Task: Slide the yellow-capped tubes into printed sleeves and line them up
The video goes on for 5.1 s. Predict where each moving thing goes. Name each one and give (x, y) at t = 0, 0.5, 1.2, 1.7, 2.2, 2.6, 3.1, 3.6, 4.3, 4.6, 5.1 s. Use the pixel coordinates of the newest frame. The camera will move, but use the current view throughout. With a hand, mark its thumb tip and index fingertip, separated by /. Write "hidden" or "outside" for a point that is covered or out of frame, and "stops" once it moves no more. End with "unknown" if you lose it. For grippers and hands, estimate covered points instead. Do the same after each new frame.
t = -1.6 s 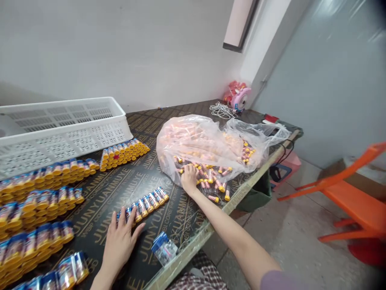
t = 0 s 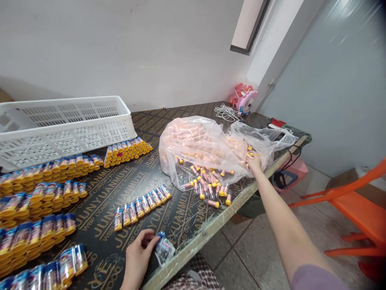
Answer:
yellow-capped tube: hidden hidden (205, 189) (150, 219) (144, 228) (145, 240) (150, 240) (151, 241) (150, 242) (115, 219) (117, 220)
blue printed sleeve: hidden (163, 241) (146, 223) (131, 223) (133, 221) (142, 232) (149, 236) (150, 238) (149, 240) (115, 217) (117, 217)
left hand: (160, 237)/(154, 235) (156, 238)/(157, 241) (148, 222)/(145, 224) (129, 216)/(131, 220) (139, 220)/(141, 217) (143, 223)/(147, 228) (151, 230)/(156, 232) (152, 230)/(157, 229) (151, 229)/(155, 231) (120, 212)/(112, 221) (119, 215)/(120, 218)
right hand: (242, 151)/(244, 148) (220, 188)/(222, 184) (204, 191)/(205, 187) (163, 225)/(154, 217) (160, 232)/(148, 223) (159, 244)/(150, 214) (162, 247)/(146, 217) (164, 249)/(147, 220) (161, 251)/(147, 218) (163, 228)/(161, 199) (189, 186)/(186, 182)

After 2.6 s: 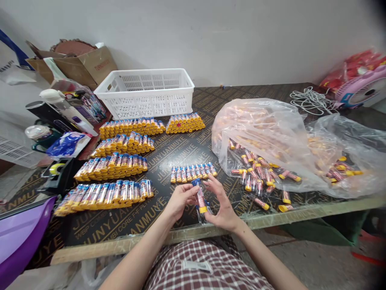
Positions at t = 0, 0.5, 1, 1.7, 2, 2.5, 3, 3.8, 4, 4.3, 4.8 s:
yellow-capped tube: (201, 200) (205, 202) (206, 203) (205, 204) (173, 174) (174, 175) (168, 175) stops
blue printed sleeve: (198, 193) (204, 199) (205, 201) (204, 201) (173, 172) (174, 173) (169, 173) stops
yellow-capped tube: hidden hidden hidden hidden hidden hidden (226, 176) (219, 184) (219, 184) (218, 184) (214, 182)
blue printed sleeve: hidden hidden hidden hidden hidden hidden hidden (203, 207) (202, 208) (203, 207) (197, 188)
left hand: (201, 187)/(200, 192) (207, 195)/(207, 199) (208, 195)/(209, 197) (207, 195)/(206, 197) (176, 171)/(169, 174) (176, 172)/(175, 175) (197, 202)/(196, 205) (199, 206)/(196, 205) (197, 202)/(197, 202) (199, 200)/(200, 203) (194, 186)/(191, 185)
right hand: (207, 209)/(207, 182) (210, 212)/(204, 182) (212, 215)/(204, 186) (209, 215)/(205, 184) (212, 198)/(216, 174) (238, 173)/(234, 168) (229, 178)/(227, 173) (221, 187)/(221, 180) (220, 187)/(220, 181) (219, 187)/(219, 181) (219, 187)/(217, 179)

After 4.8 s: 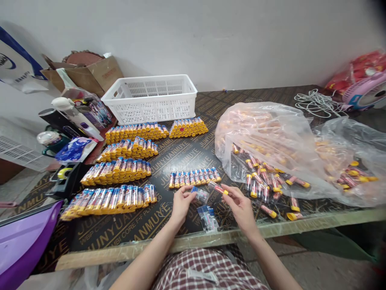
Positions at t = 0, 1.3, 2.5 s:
yellow-capped tube: (218, 188) (209, 206) (208, 207)
blue printed sleeve: (200, 194) (208, 203) (207, 204)
left hand: (197, 192)/(194, 191) (210, 199)/(209, 203) (211, 200)/(209, 202)
right hand: (223, 194)/(221, 185) (214, 213)/(212, 187) (211, 217)/(209, 187)

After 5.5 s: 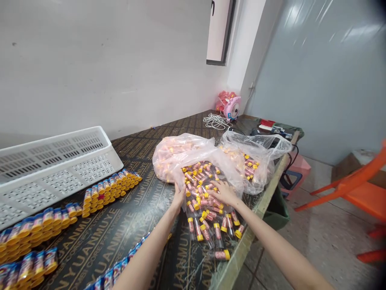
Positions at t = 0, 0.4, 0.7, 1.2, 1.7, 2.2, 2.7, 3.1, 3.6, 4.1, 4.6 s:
yellow-capped tube: hidden hidden hidden hidden hidden hidden (177, 274) (162, 285) outside outside outside
right hand: (209, 191)/(211, 182) (213, 204)/(214, 194) (206, 234)/(207, 214) (209, 265)/(200, 249) (206, 260)/(202, 249) (175, 278)/(173, 268) outside/(166, 285) outside outside outside outside

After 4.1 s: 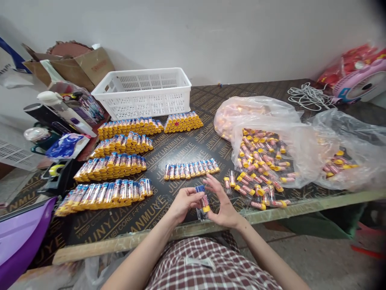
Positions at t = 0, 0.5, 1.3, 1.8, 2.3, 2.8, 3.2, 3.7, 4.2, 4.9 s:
yellow-capped tube: (204, 201) (206, 203) (174, 170) (171, 171) (167, 172) stops
blue printed sleeve: (202, 197) (205, 201) (174, 169) (171, 170) (167, 170) stops
yellow-capped tube: (227, 185) (227, 185) (227, 185) (227, 184) (223, 185) (219, 185) (214, 189) (207, 184) (199, 189) (206, 200)
blue printed sleeve: hidden hidden hidden hidden hidden (195, 193) (195, 186) (190, 182) (192, 180) (205, 197)
left hand: (205, 193)/(205, 195) (209, 198)/(209, 196) (184, 172)/(178, 175) (177, 165)/(171, 165) (199, 200)/(198, 199) (194, 191)/(191, 193) (193, 181)/(192, 183) (186, 174)/(186, 179) (197, 182)/(193, 178) (207, 193)/(207, 193)
right hand: (210, 208)/(207, 181) (211, 213)/(207, 183) (207, 201)/(213, 174) (222, 184)/(221, 174) unknown

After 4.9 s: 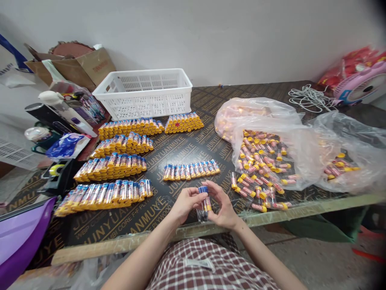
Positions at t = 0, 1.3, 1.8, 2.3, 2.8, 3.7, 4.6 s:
yellow-capped tube: (206, 201) hidden (162, 173) stops
blue printed sleeve: (205, 198) hidden (162, 171) stops
yellow-capped tube: (233, 180) (233, 182) (235, 177) (222, 183) (219, 186) (202, 190) (206, 202)
blue printed sleeve: hidden hidden hidden (204, 207) (200, 191) (194, 184) (205, 200)
left hand: (208, 195)/(207, 195) (178, 164)/(170, 159) (201, 202)/(198, 202) (200, 200)/(200, 203) (197, 190)/(191, 190) (190, 176)/(190, 180) (209, 195)/(209, 196)
right hand: (209, 210)/(207, 183) (229, 183)/(232, 175) (235, 181)/(235, 174) (225, 185)/(224, 182) (222, 188)/(221, 184) (210, 198)/(205, 190) (210, 213)/(206, 184)

